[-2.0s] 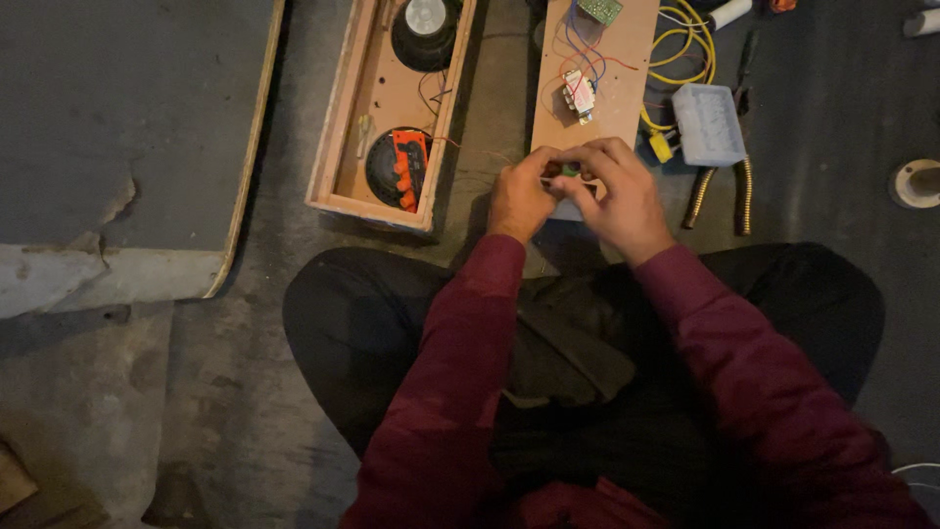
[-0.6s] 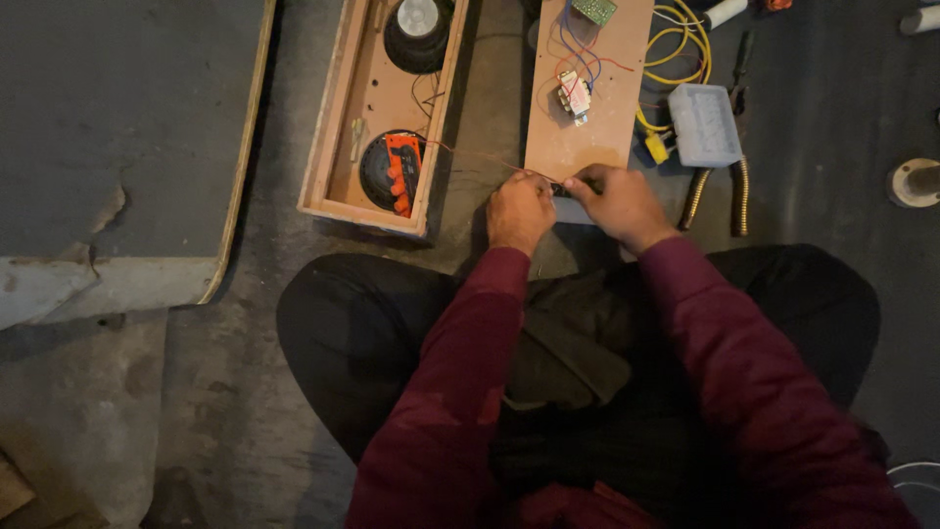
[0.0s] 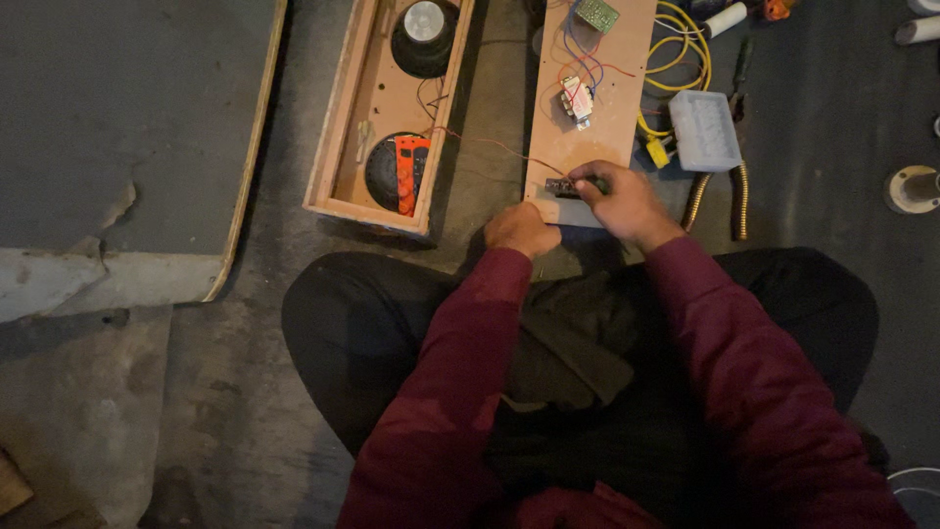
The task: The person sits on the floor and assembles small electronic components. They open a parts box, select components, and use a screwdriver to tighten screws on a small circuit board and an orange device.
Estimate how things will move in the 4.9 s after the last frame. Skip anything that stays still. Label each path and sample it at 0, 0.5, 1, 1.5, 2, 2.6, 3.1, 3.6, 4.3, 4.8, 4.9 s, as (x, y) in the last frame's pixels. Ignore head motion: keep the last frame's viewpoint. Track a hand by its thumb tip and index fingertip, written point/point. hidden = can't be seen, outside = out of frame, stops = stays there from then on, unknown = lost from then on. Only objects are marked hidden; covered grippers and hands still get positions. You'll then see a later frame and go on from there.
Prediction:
black speaker terminal strip with red clips and wire: (564, 187) (566, 186) (565, 164) (564, 164) (563, 163) (572, 160) (566, 167) (566, 169) (564, 175) stops
green-handled screwdriver: (602, 187) (622, 225) (614, 173) (611, 170) (611, 171) (612, 171) (607, 176) (604, 179) (618, 174) (610, 181) (610, 181)
left hand: (552, 233)/(540, 222) (571, 196)/(563, 179) (561, 178)/(553, 159) (559, 173)/(552, 158) (555, 173)/(550, 154) (559, 172)/(559, 150) (552, 179)/(556, 158) (555, 179)/(560, 157) (551, 183)/(565, 165) stops
right hand: (577, 186)/(576, 177) (588, 161)/(581, 172) (585, 162)/(577, 158) (589, 157)/(581, 166) (587, 160)/(579, 153) (576, 171)/(586, 149) (573, 173)/(581, 151) (575, 173)/(582, 157) (585, 177)/(587, 164) (575, 182)/(582, 165) (575, 178)/(582, 166)

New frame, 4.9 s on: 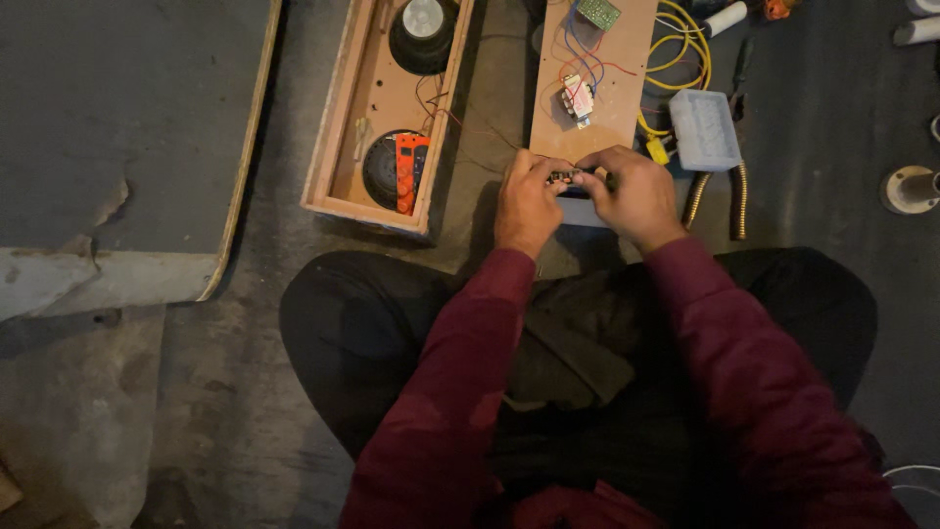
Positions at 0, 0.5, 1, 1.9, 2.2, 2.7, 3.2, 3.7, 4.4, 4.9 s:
black speaker terminal strip with red clips and wire: (562, 176) (555, 149) (416, 77) (431, 11) stops
orange audio control panel: (410, 170) (410, 170) (410, 170) (404, 168) (370, 125) (400, 100) (564, 142) (581, 157) (592, 167) (583, 136)
green-handled screwdriver: (613, 180) (615, 179) (609, 185) (572, 205) (559, 211) (595, 193) (628, 176) (659, 160) (669, 149) (648, 129)
left hand: (558, 186)/(566, 168) (539, 167)/(542, 140) (432, 83)/(410, 68) (433, 159)/(418, 140) (379, 105)/(374, 100) (393, 94)/(389, 81) (550, 156)/(538, 127) (567, 174)/(551, 157) (576, 202)/(581, 145) (560, 181)/(577, 129)
right hand: (578, 178)/(585, 166) (590, 165)/(590, 142) (585, 179)/(585, 159) (515, 223)/(511, 197) (526, 209)/(524, 188) (538, 188)/(529, 178) (633, 147)/(627, 149) (641, 157)/(644, 141) (666, 124)/(662, 134) (659, 119)/(652, 123)

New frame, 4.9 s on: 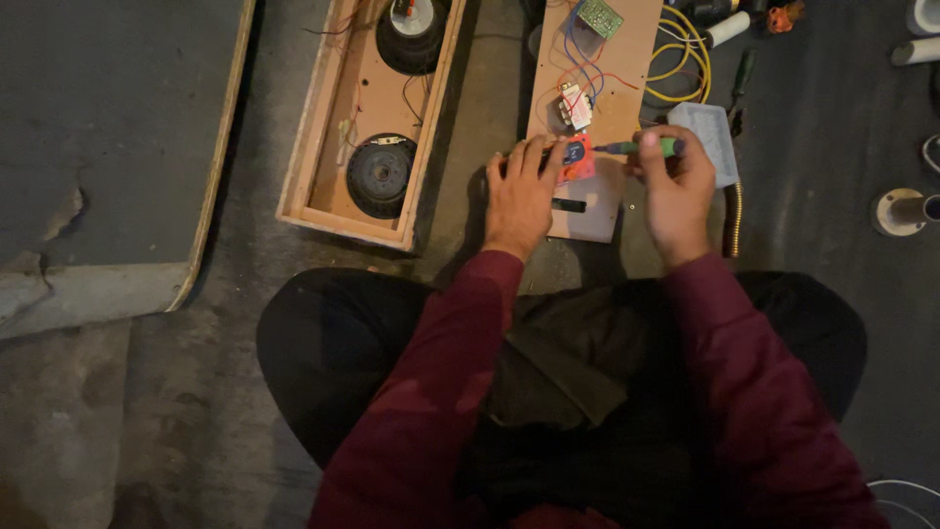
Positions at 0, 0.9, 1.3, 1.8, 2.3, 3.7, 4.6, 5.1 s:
green-handled screwdriver: (637, 147) (621, 157) (625, 165) (622, 165) (619, 171) (611, 154) stops
left hand: (541, 191)/(562, 137) (553, 192)/(561, 138) stops
right hand: (650, 138)/(642, 140) (621, 154)/(633, 149) (623, 159)/(629, 155) (619, 162)/(625, 157) (617, 166)/(627, 166) (618, 164)/(614, 146) (605, 168)/(613, 149) (620, 162)/(617, 153)

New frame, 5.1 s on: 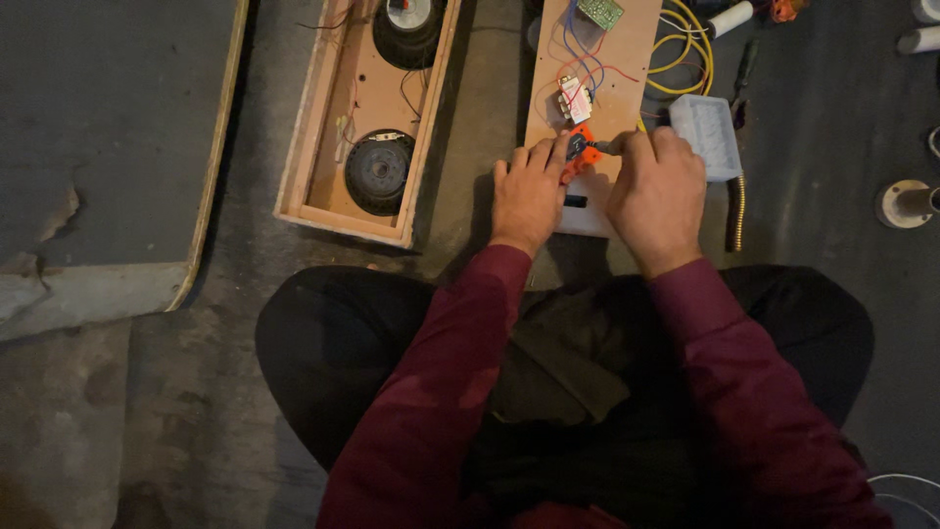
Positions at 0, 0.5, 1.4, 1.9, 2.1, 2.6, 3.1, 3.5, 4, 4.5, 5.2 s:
right hand: (624, 156)/(621, 147) (640, 140)/(649, 113) (649, 142)/(649, 131) (651, 138)/(651, 130) (645, 142)/(645, 135) (640, 145)/(641, 137) (639, 144)/(642, 133) (627, 137)/(639, 142) (640, 134)/(647, 140) (639, 135)/(648, 139) (626, 148)/(628, 120)

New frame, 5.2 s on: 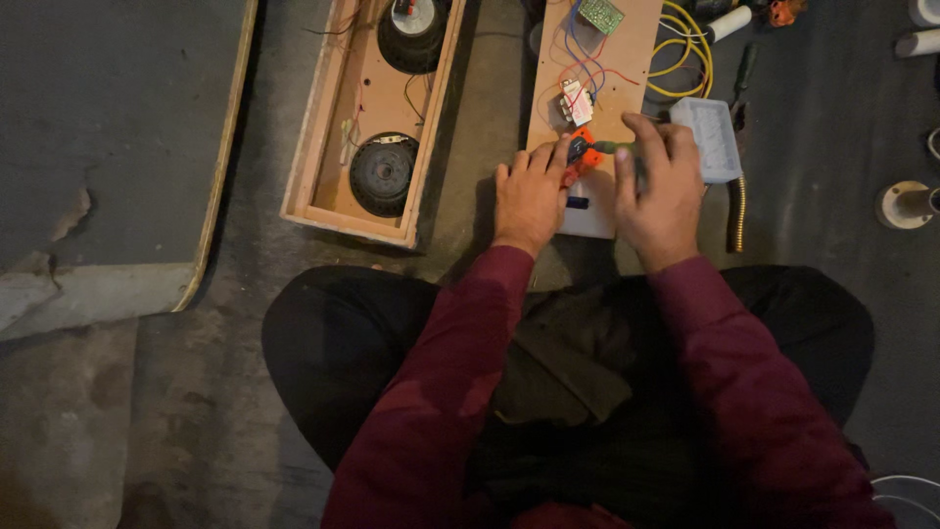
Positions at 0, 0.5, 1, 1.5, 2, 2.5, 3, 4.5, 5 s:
right hand: (626, 151)/(628, 123) (619, 148)/(637, 123) (641, 139)/(647, 114) (640, 154)/(637, 121) (643, 138)/(661, 109) (632, 141)/(641, 117) (635, 141)/(642, 121) (641, 145)/(661, 113) (630, 149)/(631, 130)

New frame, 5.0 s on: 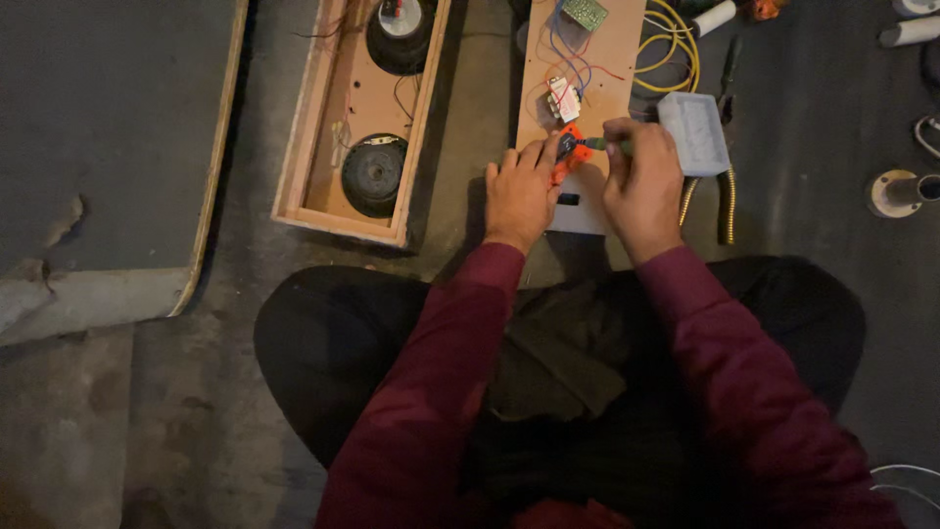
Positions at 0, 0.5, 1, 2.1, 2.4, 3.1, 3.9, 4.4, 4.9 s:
right hand: (615, 145)/(615, 125) (623, 134)/(627, 119) (617, 141)/(637, 131) (614, 144)/(630, 122) (619, 145)/(631, 121) (623, 141)/(640, 126) (611, 153)/(610, 138) (611, 147)/(617, 147) (608, 149)/(621, 140)

